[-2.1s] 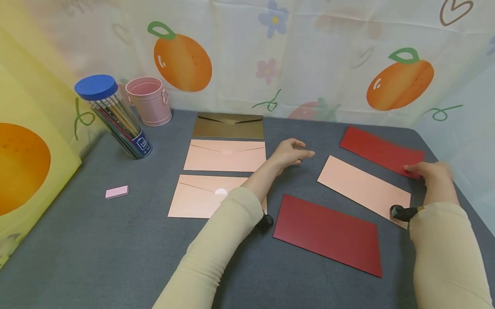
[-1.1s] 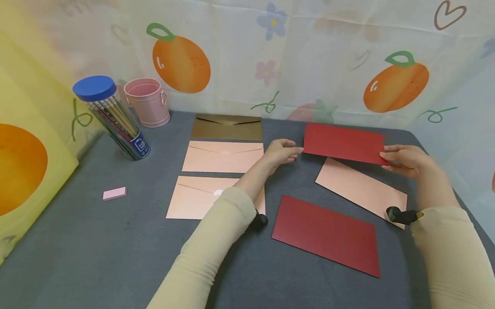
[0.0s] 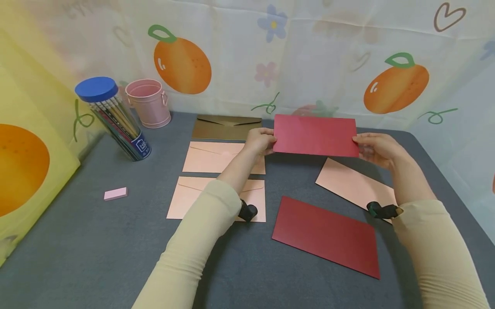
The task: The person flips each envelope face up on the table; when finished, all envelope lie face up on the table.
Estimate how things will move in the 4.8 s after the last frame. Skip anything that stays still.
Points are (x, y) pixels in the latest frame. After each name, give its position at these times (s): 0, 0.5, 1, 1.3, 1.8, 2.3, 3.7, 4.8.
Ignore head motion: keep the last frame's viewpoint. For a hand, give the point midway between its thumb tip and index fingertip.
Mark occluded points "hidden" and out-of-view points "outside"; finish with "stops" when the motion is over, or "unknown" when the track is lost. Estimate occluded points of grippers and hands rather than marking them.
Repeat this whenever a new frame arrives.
bright red envelope: (316, 136) (311, 128) (313, 127) (310, 129) (307, 132) (305, 132) (303, 131) (301, 132)
left hand: (273, 135) (267, 130) (265, 127) (265, 127) (263, 128) (264, 133) (263, 134) (265, 139)
right hand: (345, 138) (345, 133) (346, 129) (344, 124) (339, 131) (336, 133) stops

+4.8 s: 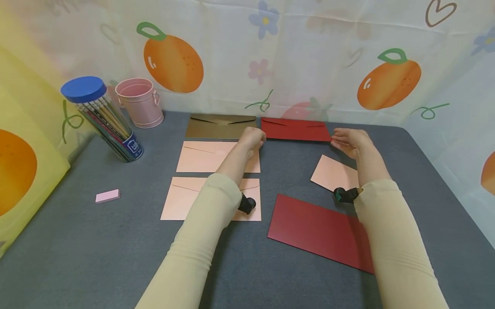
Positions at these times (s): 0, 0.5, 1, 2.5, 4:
left hand: (260, 137) (263, 134) (266, 130) (316, 168) (302, 162)
right hand: (329, 130) (332, 129) (340, 128) (399, 189) (378, 191)

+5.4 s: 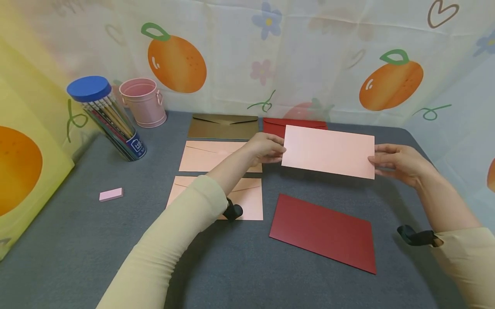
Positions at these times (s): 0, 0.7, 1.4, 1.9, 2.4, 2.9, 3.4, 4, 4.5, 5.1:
pale pink envelope: (328, 152) (323, 142) (321, 140) (319, 141) (316, 147) (312, 151) (307, 155) (304, 159) stops
left hand: (282, 146) (275, 140) (271, 140) (268, 141) (267, 145) (264, 150) (260, 155) stops
right hand: (362, 154) (358, 146) (357, 145) (356, 144) (351, 146) (346, 149) (339, 154) (336, 158) stops

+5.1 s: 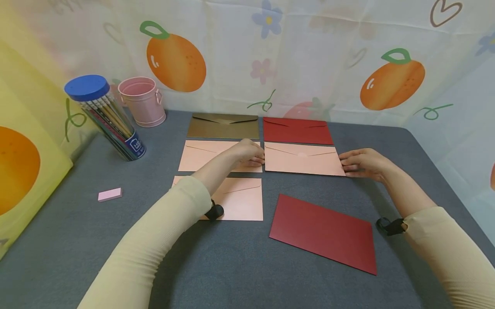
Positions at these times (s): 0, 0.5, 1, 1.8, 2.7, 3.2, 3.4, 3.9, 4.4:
dark red envelope: (324, 233) (324, 233) (324, 233) (324, 233) (324, 232) (324, 231) (323, 231) (320, 222) (316, 217)
left hand: (259, 153) (259, 153) (272, 158) (289, 187) (285, 205) (280, 207) (279, 207) (277, 200) (276, 193)
right hand: (334, 158) (336, 154) (330, 165) (325, 194) (323, 213) (323, 217) (324, 217) (328, 210) (343, 210)

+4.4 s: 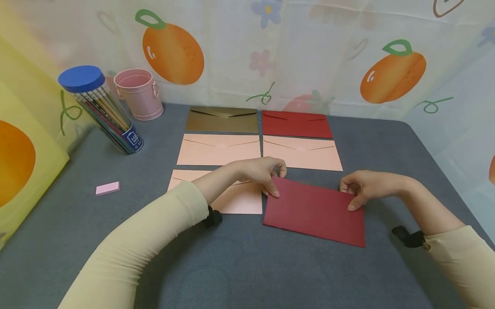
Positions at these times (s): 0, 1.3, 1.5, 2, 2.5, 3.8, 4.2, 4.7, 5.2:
dark red envelope: (316, 211) (308, 155) (310, 146) (313, 141) (315, 141) (313, 179) (313, 190) (311, 193) hidden
left hand: (275, 187) (264, 141) (265, 141) (264, 138) (262, 136) (266, 164) (266, 173) (266, 175) unknown
right hand: (343, 204) (348, 161) (350, 157) (353, 153) (350, 151) (345, 166) (345, 176) (343, 183) unknown

